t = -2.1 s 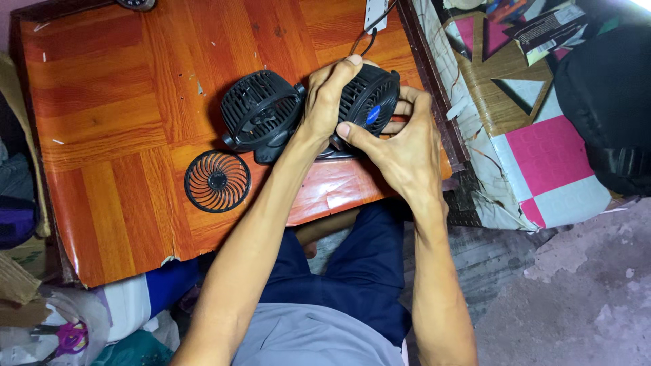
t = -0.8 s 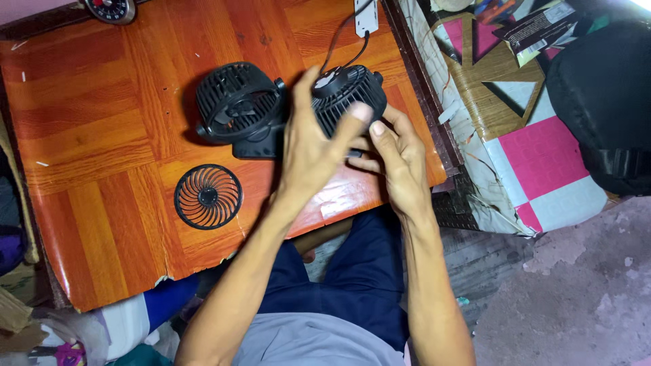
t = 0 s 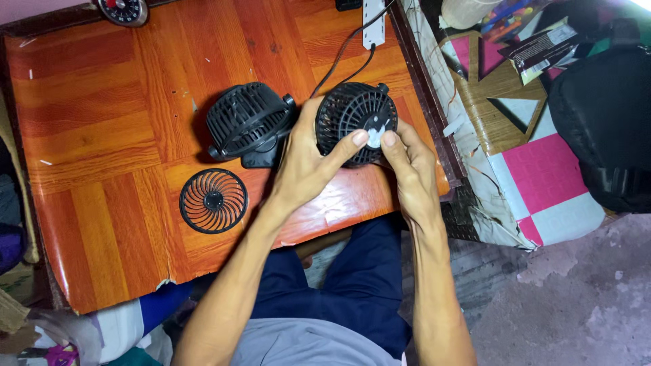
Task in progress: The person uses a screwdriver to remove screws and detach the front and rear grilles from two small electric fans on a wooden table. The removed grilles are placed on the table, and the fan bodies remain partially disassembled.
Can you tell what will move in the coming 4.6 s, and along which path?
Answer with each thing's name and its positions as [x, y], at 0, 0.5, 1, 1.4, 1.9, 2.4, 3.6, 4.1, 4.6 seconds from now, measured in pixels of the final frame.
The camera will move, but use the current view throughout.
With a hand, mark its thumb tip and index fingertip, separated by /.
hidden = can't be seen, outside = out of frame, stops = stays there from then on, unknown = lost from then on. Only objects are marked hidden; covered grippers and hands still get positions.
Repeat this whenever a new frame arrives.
black dual-head fan: [300, 127] [286, 118] [301, 118] [301, 116] [305, 118] [297, 116] [302, 111] stops
orange and grey screwdriver: hidden hidden hidden hidden [398, 163] [472, 116] [381, 140] [384, 138] [362, 145]
left hand: [361, 141]/[339, 101] [326, 183]/[322, 118] [338, 196]/[318, 100] [347, 186]/[311, 95] [351, 184]/[318, 101] [354, 176]/[312, 98] [363, 167]/[323, 86] stops
right hand: [388, 134]/[377, 119] [353, 176]/[374, 125] [383, 146]/[377, 136] [380, 135]/[381, 138] [394, 170]/[410, 151] [493, 130]/[497, 109] [382, 147]/[400, 130] [384, 145]/[400, 126] [359, 152]/[378, 124]

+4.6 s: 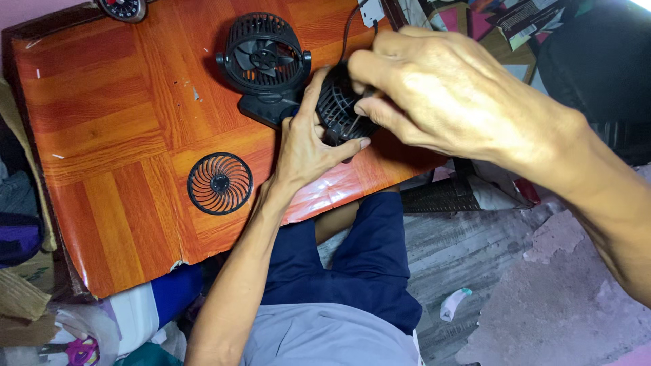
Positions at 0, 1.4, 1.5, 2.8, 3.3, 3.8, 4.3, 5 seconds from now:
orange and grey screwdriver: [364, 105] [371, 106] [374, 112] [366, 109] [364, 119] [369, 122] [366, 132] [394, 124]
left hand: [364, 143]/[324, 64] [366, 144]/[325, 64] [366, 144]/[325, 63] [365, 148]/[325, 68] [365, 146]/[325, 67] [366, 148]/[325, 69] [366, 150]/[324, 69] [360, 148]/[307, 76]
right hand: [362, 112]/[378, 83] [373, 117]/[363, 76] [375, 100]/[387, 83] [368, 108]/[361, 83] [367, 131]/[366, 104] [363, 129]/[371, 99] [375, 121]/[387, 108] [397, 131]/[408, 120]

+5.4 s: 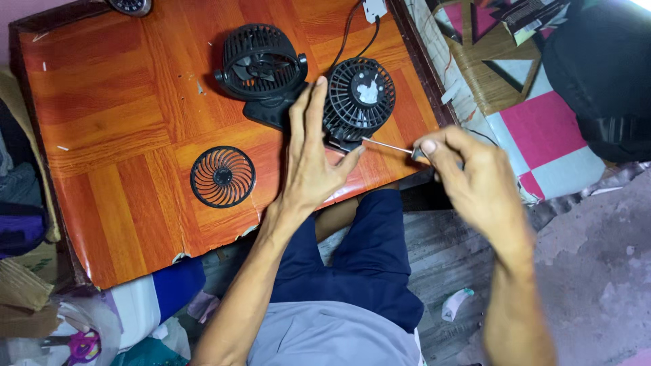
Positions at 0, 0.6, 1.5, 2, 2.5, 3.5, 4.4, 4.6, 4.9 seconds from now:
round black spiral fan grille: hidden hidden hidden hidden [376, 87] [378, 87] [420, 82] [417, 91] [404, 141]
orange and grey screwdriver: [415, 153] [400, 137] [398, 86] [404, 93] [413, 106] hidden [395, 128] stops
left hand: [361, 147]/[317, 73] [384, 94]/[331, 67] [370, 65]/[359, 72] [364, 61]/[356, 52] [360, 46]/[364, 43] [336, 40]/[358, 49] [339, 38]/[360, 51] [336, 36]/[360, 45] [310, 74]/[322, 59]
right hand: [427, 143]/[423, 145] [374, 126]/[364, 123] [376, 96]/[396, 55] [392, 95]/[391, 80] [411, 119]/[427, 102] [360, 118]/[391, 45] [442, 85]/[419, 59] [443, 89]/[417, 71] [430, 153]/[400, 118]

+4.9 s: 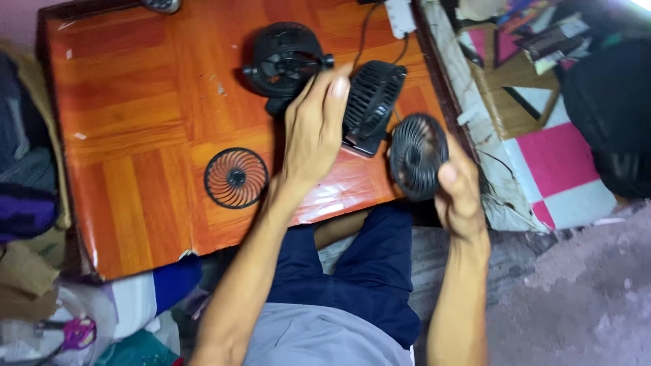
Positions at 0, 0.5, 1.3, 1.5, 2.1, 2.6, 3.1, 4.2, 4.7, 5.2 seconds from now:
black dual-head fan: [323, 94] [321, 105] [321, 105] [321, 105] [307, 114] [305, 107] [304, 96] [306, 96] stops
round black spiral fan grille: [417, 156] [297, 164] [211, 137] stops
orange and grey screwdriver: [407, 142] [407, 142] [407, 142] [407, 142] [407, 142] [407, 142] [398, 126] [446, 142] [453, 145] [439, 148]
left hand: [335, 84]/[346, 71] [261, 163]/[278, 167] [173, 125]/[168, 133] [165, 72]/[159, 77] [260, 106]/[235, 80] [258, 89]/[232, 63] [368, 68]/[355, 45] [359, 94]/[356, 68] stops
right hand: [445, 169]/[414, 133] [326, 148]/[283, 148] [305, 175]/[297, 165] [351, 173]/[346, 161] [353, 148]/[366, 118] [341, 142]/[354, 117] [384, 130]/[385, 118] [436, 135]/[454, 125] [461, 132]/[455, 123] [426, 126]/[429, 127]

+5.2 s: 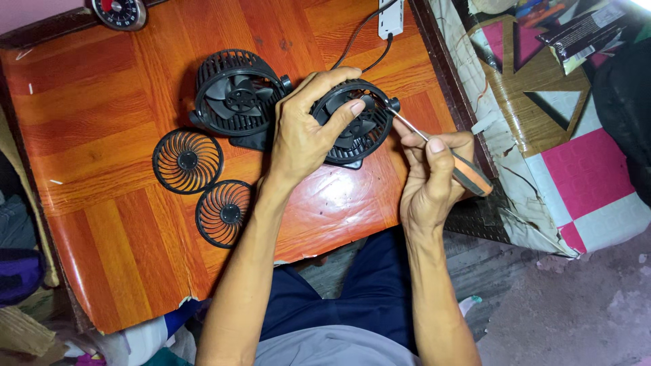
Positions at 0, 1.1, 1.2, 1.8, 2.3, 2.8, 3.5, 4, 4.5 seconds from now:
orange and grey screwdriver: [451, 161] [440, 159] [443, 161] [443, 159] [444, 158] [442, 160] [434, 167] [434, 168] [410, 172]
right hand: [438, 142]/[440, 140] [431, 137]/[429, 141] [438, 138]/[434, 138] [436, 137]/[431, 138] [437, 138]/[433, 140] [431, 139]/[429, 141] [418, 147]/[423, 144] [415, 145]/[423, 147] [388, 148]/[402, 153]

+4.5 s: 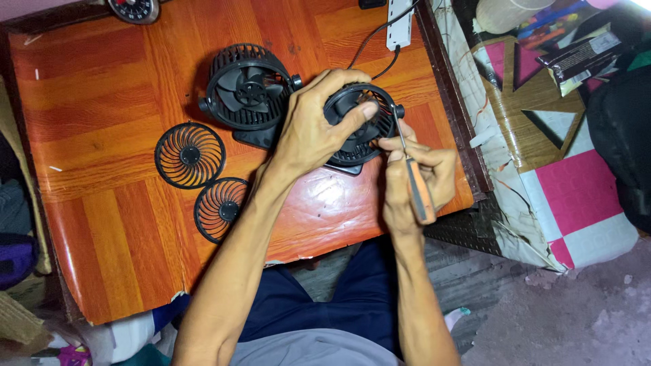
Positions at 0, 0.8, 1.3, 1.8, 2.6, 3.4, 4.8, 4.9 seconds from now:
black dual-head fan: [301, 114] [300, 114] [305, 99] [325, 97] [311, 94] [312, 98] [317, 113] [320, 108]
orange and grey screwdriver: [414, 175] [468, 158] [488, 99] [512, 98] [499, 135] [481, 113] [428, 144] [428, 144]
left hand: [369, 107]/[363, 74] [356, 117]/[372, 113] [386, 129]/[343, 44] [394, 155]/[353, 66] [328, 69]/[329, 90] [328, 82]/[336, 84] [252, 67]/[240, 26] [249, 74]/[240, 37]
right hand: [396, 149]/[409, 155] [438, 149]/[446, 148] [461, 114]/[492, 93] [498, 100]/[553, 73] [491, 132]/[529, 129] [464, 115]/[508, 101] [409, 151]/[437, 110] [387, 164]/[425, 95]

